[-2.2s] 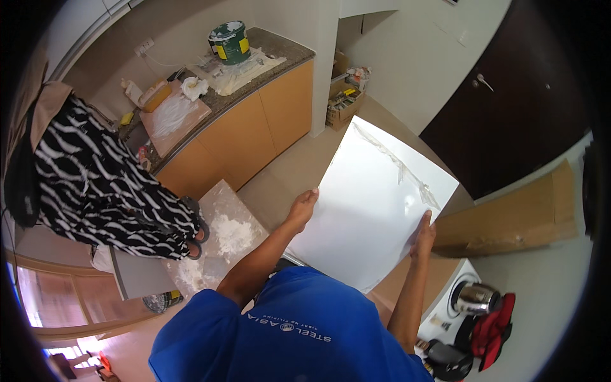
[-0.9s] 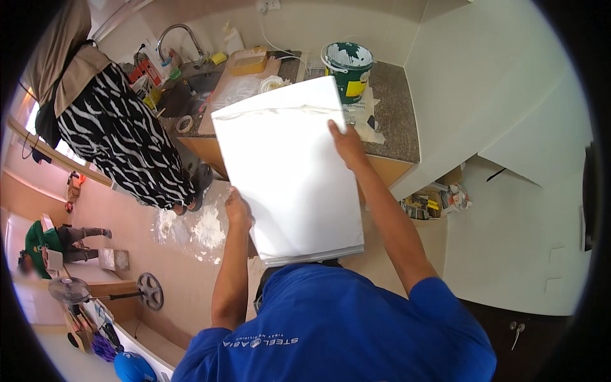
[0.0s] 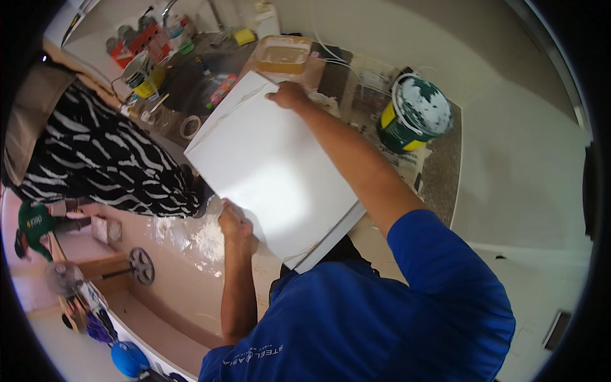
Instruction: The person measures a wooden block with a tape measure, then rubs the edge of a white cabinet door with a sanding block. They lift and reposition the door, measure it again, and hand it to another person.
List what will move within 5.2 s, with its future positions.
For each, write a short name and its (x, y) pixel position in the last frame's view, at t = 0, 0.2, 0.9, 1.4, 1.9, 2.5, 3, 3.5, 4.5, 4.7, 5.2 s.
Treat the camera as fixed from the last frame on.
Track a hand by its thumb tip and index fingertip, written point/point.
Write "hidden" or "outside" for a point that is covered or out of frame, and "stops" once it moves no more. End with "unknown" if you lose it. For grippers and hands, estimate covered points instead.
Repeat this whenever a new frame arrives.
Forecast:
white cabinet door: (274, 172) (280, 160) (292, 148) (301, 148) (297, 151) (324, 130) (327, 129) (303, 130) stops
green paint bucket: (413, 115) (413, 115) (413, 115) (413, 115) (428, 117) (462, 123) (457, 124) (458, 131) stops
left hand: (225, 201)/(229, 200) (239, 193)/(247, 188) (248, 177)/(256, 172) (246, 186)/(256, 178) (242, 183)/(251, 176) (280, 175)/(291, 169) (293, 177)/(312, 177) (317, 228)/(316, 227) (298, 340)/(303, 334) (297, 330)/(305, 325) (244, 366)/(248, 365)
right hand: (264, 98)/(279, 92) (271, 88)/(280, 81) (282, 77)/(290, 72) (440, 124)/(452, 119) (455, 136)/(448, 134) (479, 139)/(478, 137) (482, 132)/(485, 135) (372, 150)/(356, 142) (321, 239)/(321, 230) (272, 285)/(276, 278) (243, 282)/(247, 279)

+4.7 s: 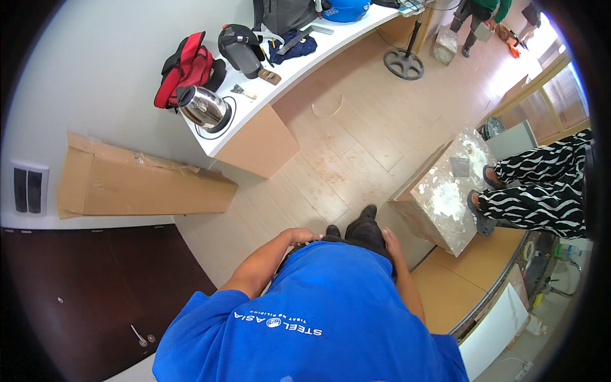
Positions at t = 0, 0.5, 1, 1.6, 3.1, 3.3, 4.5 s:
yellow tape measure: hidden (253, 51) hidden hidden (370, 299) (381, 318) (424, 352)
left hand: (322, 237)/(317, 241) (297, 147)/(292, 149) (262, 55)/(256, 55) (252, 66)/(247, 65) (384, 308)/(374, 316) (395, 331)/(384, 333) (412, 352)/(421, 347)
right hand: (382, 235)/(380, 236) (392, 202)/(390, 206) (398, 161)/(396, 164) (320, 213)/(318, 216) (360, 314)/(366, 311) (372, 331)/(375, 332) (427, 376)/(427, 378)

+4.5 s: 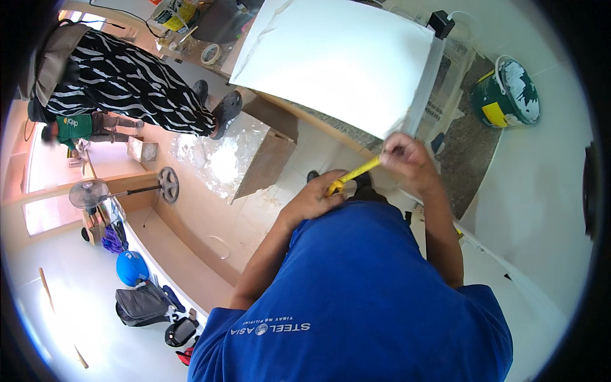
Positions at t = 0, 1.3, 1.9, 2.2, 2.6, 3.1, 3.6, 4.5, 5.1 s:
yellow tape measure: (333, 189) (374, 184) (373, 185) (374, 185) (384, 166) (390, 154) (389, 152) (394, 149) (320, 140)
left hand: (345, 198)/(347, 175) (377, 166)/(378, 172) (378, 166)/(379, 171) (378, 167)/(378, 171) (378, 147)/(381, 153) (377, 141)/(379, 146) (376, 143)/(376, 147) (377, 144)/(378, 148) (323, 126)/(325, 125)
right hand: (381, 156)/(388, 153) (418, 26)/(419, 23) (419, 26)/(426, 23) (420, 26)/(426, 21) (420, 27)/(425, 22) (419, 27)/(423, 23) (419, 27)/(424, 24) (431, 24)/(434, 17) (438, 33)/(438, 24)

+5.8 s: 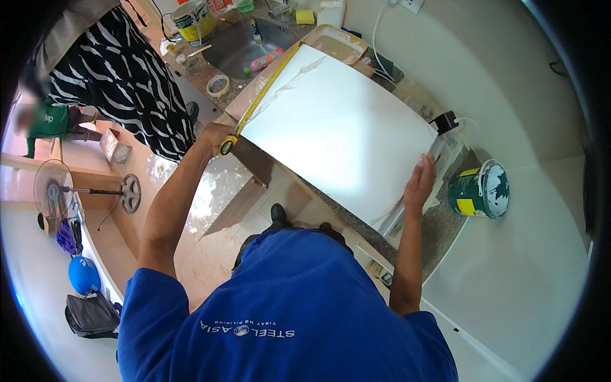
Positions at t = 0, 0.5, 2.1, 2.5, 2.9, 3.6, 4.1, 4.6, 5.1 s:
yellow tape measure: (226, 145) (231, 147) (224, 150) (224, 146) (223, 146) (223, 146) (223, 146) (281, 200) (278, 188)
left hand: (236, 132)/(234, 135) (240, 134)/(240, 136) (235, 133)/(236, 138) (235, 131)/(236, 136) (235, 131)/(235, 136) (234, 132)/(235, 136) (233, 129)/(236, 135) (290, 182)/(292, 186) (289, 172)/(290, 179)
right hand: (420, 163)/(423, 155) (421, 164)/(424, 155) (421, 165)/(423, 157) (421, 163)/(422, 156) (420, 164)/(422, 155) (419, 164)/(421, 156) (414, 161)/(416, 155) (411, 162)/(413, 157) (410, 160)/(411, 156)

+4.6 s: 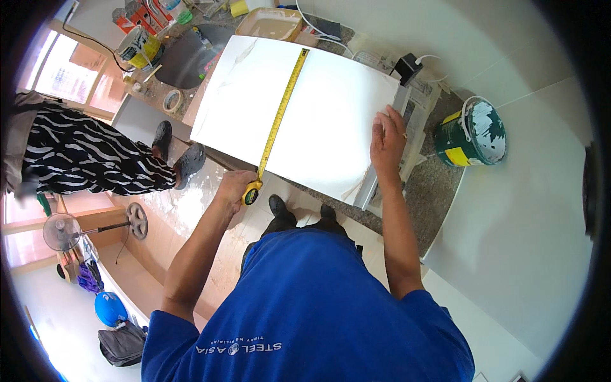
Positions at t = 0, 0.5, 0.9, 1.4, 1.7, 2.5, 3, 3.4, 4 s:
yellow tape measure: (251, 194) (246, 183) (246, 184) (243, 187) (243, 189) (244, 190) (245, 185) (285, 241) (325, 221)
left hand: (256, 174)/(260, 178) (252, 165)/(255, 171) (252, 165)/(255, 170) (250, 167)/(253, 171) (251, 169)/(254, 172) (250, 171)/(254, 174) (250, 164)/(253, 166) (285, 223)/(289, 223) (331, 201)/(333, 205)
right hand: (377, 121)/(379, 115) (376, 120)/(377, 114) (377, 118)/(378, 113) (377, 119)/(378, 113) (377, 120)/(378, 113) (376, 121)/(377, 114) (362, 127)/(371, 111) (352, 180)/(353, 150) (363, 137)/(366, 115)

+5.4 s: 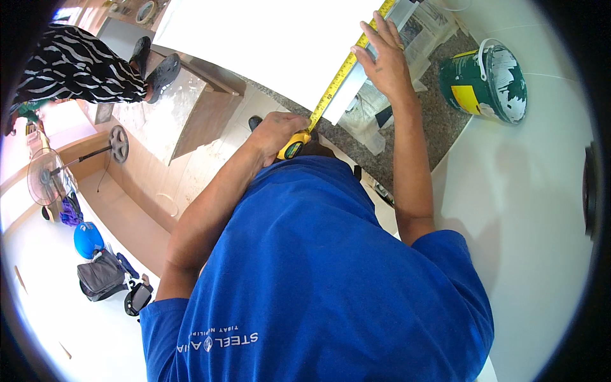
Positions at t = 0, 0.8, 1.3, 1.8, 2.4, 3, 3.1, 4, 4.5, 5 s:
yellow tape measure: (294, 146) (295, 138) (297, 139) (267, 117) (160, 65) (160, 65) (161, 64) (158, 63) (164, 67) (203, 86)
left hand: (309, 122)/(310, 127) (310, 115)/(314, 120) (312, 117)/(315, 124) (277, 91)/(279, 96) (163, 50)/(165, 53) (166, 49)/(166, 53) (168, 49)/(168, 52) (166, 45)/(170, 48) (173, 49)/(180, 50) (212, 66)/(216, 71)
right hand: (353, 49)/(362, 23) (357, 49)/(366, 22) (355, 49)/(364, 23) (360, 44)/(377, 19) (355, 48)/(371, 27) (359, 47)/(377, 30) (359, 46)/(377, 30) (369, 46)/(382, 29) (367, 46)/(381, 30) (359, 44)/(375, 30)

